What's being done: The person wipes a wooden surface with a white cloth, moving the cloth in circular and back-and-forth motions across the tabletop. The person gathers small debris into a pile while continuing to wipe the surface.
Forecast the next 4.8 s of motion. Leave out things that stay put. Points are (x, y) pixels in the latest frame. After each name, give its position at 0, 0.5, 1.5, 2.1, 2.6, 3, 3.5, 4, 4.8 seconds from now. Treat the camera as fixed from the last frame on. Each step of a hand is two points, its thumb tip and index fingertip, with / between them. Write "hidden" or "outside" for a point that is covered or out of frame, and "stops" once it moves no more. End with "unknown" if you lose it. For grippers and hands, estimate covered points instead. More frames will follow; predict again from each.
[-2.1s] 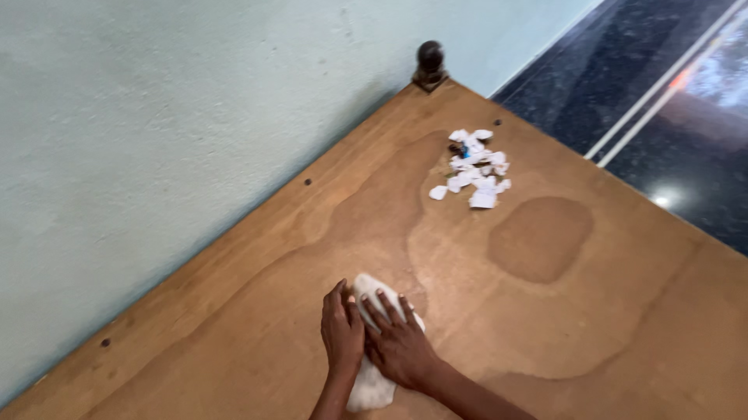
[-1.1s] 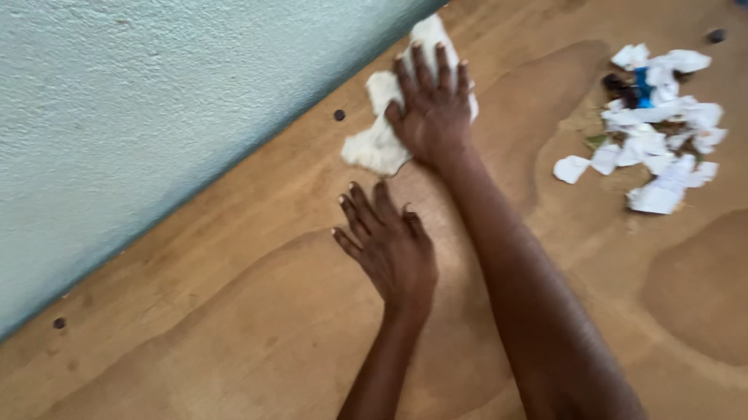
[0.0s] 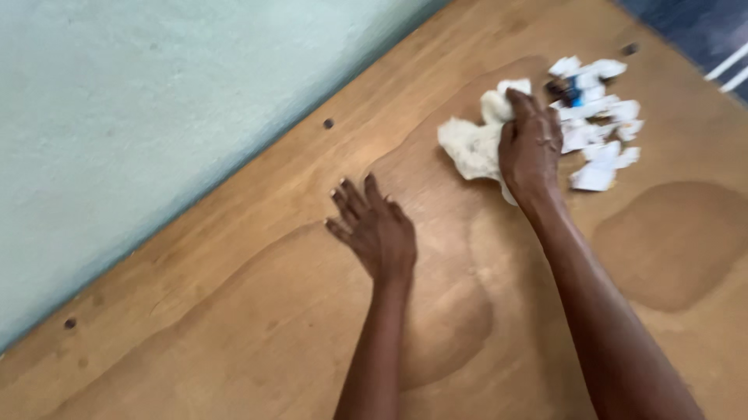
white cloth: (489, 140) (640, 149) (367, 227) (328, 255) (223, 258) (197, 286) (190, 290) (185, 270) (117, 332)
left hand: (392, 199)/(366, 175) (544, 148)/(535, 130) (365, 259)/(345, 229) (316, 281)/(307, 245) (215, 280)/(198, 250) (191, 295)/(179, 265) (172, 304)/(164, 273) (168, 283)/(159, 257) (96, 326)/(91, 290)
right hand: (512, 120)/(507, 83) (661, 167)/(693, 119) (362, 243)/(375, 200) (332, 305)/(324, 255) (223, 306)/(214, 257) (193, 347)/(194, 290) (186, 345)/(186, 294) (196, 314)/(190, 268) (98, 380)/(111, 337)

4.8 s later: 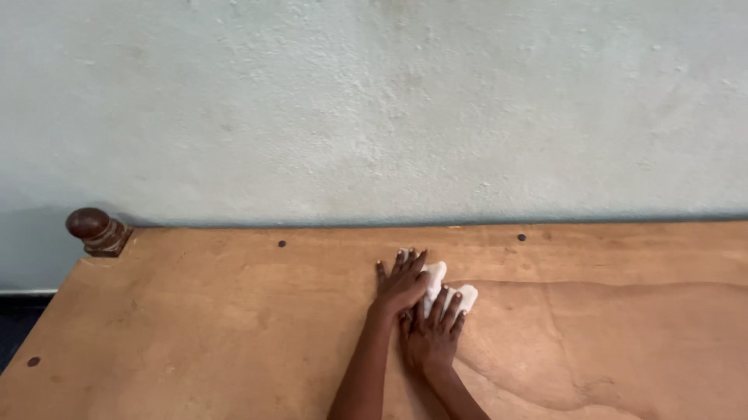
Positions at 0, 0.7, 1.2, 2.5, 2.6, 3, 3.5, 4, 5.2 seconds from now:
white cloth: (435, 287) (326, 264) (256, 253) (117, 330) (120, 337) outside (87, 403) (241, 258) outside
left hand: (428, 275)/(424, 250) (317, 260)/(310, 240) (242, 251)/(233, 231) (108, 332)/(90, 311) (112, 339)/(93, 317) outside (107, 416)/(57, 413) (253, 281)/(220, 261) outside
right hand: (405, 315)/(425, 289) (306, 303)/(319, 263) (234, 292)/(247, 255) (101, 383)/(101, 335) (109, 389)/(111, 343) outside (95, 404)/(85, 394) (255, 263)/(248, 241) outside

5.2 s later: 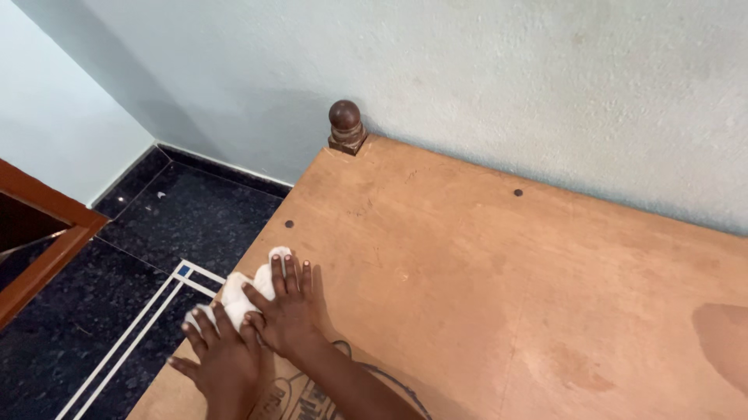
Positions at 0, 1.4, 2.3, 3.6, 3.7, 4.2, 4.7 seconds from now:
white cloth: (240, 300) (586, 209) outside (383, 232) (351, 242) (258, 306) outside
left hand: (249, 321)/(214, 305) (589, 234)/(558, 200) outside (382, 254)/(360, 222) (351, 263)/(328, 232) (258, 329)/(229, 302) outside
right hand: (248, 314)/(246, 283) (595, 226)/(594, 196) outside (384, 251)/(397, 217) (354, 261)/(364, 225) (269, 326)/(273, 283) outside

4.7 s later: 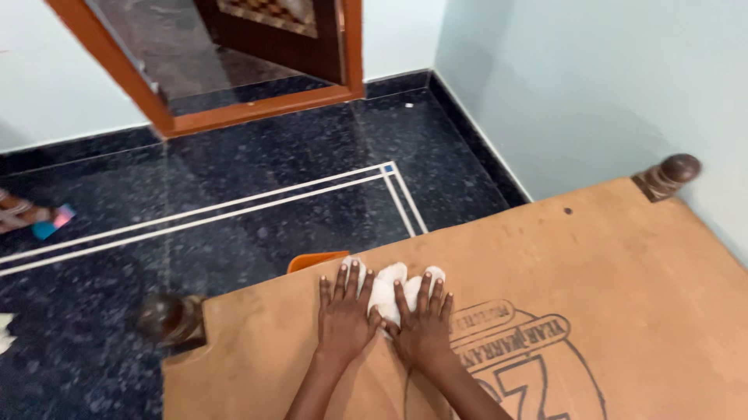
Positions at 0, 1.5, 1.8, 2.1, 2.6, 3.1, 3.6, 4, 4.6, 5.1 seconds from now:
white cloth: (389, 291) (345, 319) (423, 263) (487, 245) (596, 244) (725, 279) (746, 308) (727, 312) (534, 222) (517, 249)
left hand: (377, 309)/(369, 271) (372, 349)/(331, 331) (443, 293)/(406, 268) (504, 276)/(470, 246) (609, 277)/(578, 241) (737, 311)/(707, 267) outside/(730, 290) (717, 337)/(706, 289) (525, 239)/(511, 204) (516, 282)/(489, 243)
right hand: (385, 322)/(400, 281) (352, 328)/(342, 298) (428, 269)/(422, 242) (491, 252)/(488, 225) (599, 254)/(605, 228) (718, 298)/(740, 268) (744, 319)/outside (718, 321)/outside (531, 235)/(555, 215) (526, 263)/(528, 232)

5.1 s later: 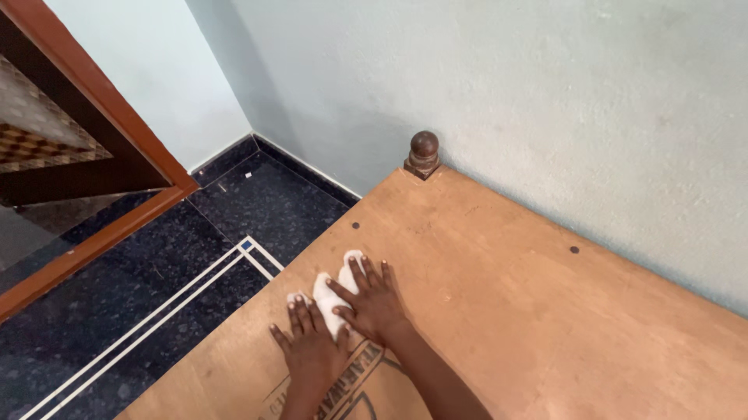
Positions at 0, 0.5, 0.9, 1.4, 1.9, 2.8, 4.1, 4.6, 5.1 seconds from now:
white cloth: (328, 297) (433, 305) (531, 288) (674, 309) outside (745, 382) (602, 325) (479, 285) (356, 279)
left hand: (343, 328)/(307, 303) (458, 340)/(415, 310) (555, 327)/(512, 287) (698, 351)/(651, 300) outside (719, 374)/(728, 337) (595, 315)/(588, 281) (473, 279)/(465, 250) (345, 270)/(334, 247)
right hand: (334, 310)/(328, 278) (444, 321)/(430, 289) (542, 303)/(533, 268) (681, 323)/(679, 288) outside (691, 404)/(732, 393) (562, 351)/(600, 322) (446, 319)/(474, 290) (340, 320)/(353, 283)

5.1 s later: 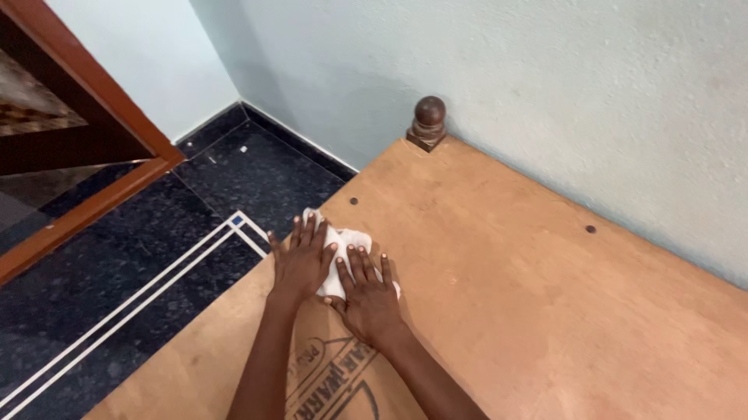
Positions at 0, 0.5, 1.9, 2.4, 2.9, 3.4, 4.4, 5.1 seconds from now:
white cloth: (344, 254) (292, 276) (286, 289) (325, 288) (458, 257) (629, 259) (614, 301) (434, 290)
left hand: (333, 244)/(322, 219) (278, 300)/(256, 273) (307, 357)/(278, 327) (342, 369)/(324, 334) (489, 347)/(462, 308) (639, 347)/(613, 299) (596, 384)/(588, 347) (415, 358)/(405, 331)
right hand: (326, 297)/(341, 258) (289, 300)/(291, 281) (263, 306)/(276, 271) (315, 318)/(309, 286) (445, 283)/(440, 252) (601, 272)/(608, 243) (575, 311)/(591, 279) (403, 309)/(420, 273)

